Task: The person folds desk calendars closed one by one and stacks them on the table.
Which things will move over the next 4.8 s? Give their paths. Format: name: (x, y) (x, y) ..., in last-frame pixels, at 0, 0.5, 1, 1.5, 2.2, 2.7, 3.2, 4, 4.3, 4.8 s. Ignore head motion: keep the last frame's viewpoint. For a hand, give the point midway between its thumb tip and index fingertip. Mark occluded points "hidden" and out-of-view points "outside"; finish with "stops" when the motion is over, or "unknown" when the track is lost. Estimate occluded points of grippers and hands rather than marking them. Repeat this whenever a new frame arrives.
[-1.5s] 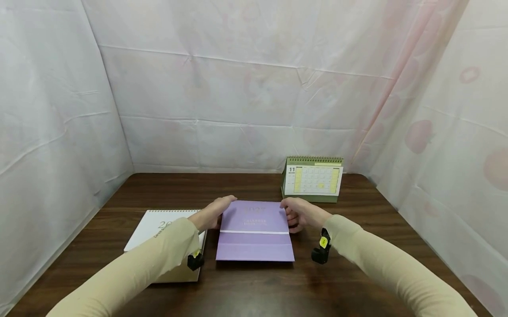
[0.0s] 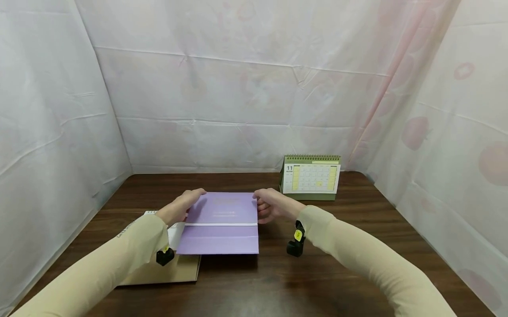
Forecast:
purple desk calendar: (221, 222) (206, 223) (196, 225) (187, 227) (176, 230) (170, 232) (166, 235) (163, 237) (163, 240) (164, 241)
left hand: (196, 196) (182, 195) (170, 195) (166, 195) (158, 197) (154, 198) (151, 200) (149, 201) (150, 204) (168, 184)
right hand: (253, 202) (239, 203) (229, 204) (220, 207) (211, 207) (206, 207) (203, 209) (200, 212) (200, 213) (215, 200)

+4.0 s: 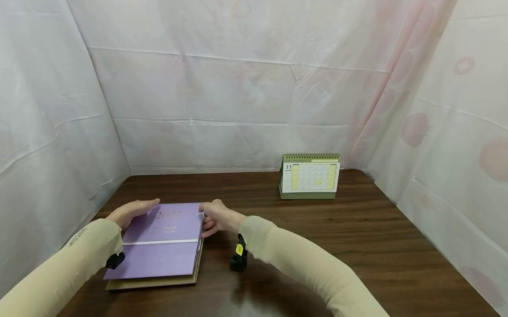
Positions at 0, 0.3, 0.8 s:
left hand: (147, 203) (148, 206) (165, 185)
right hand: (198, 213) (198, 214) (213, 201)

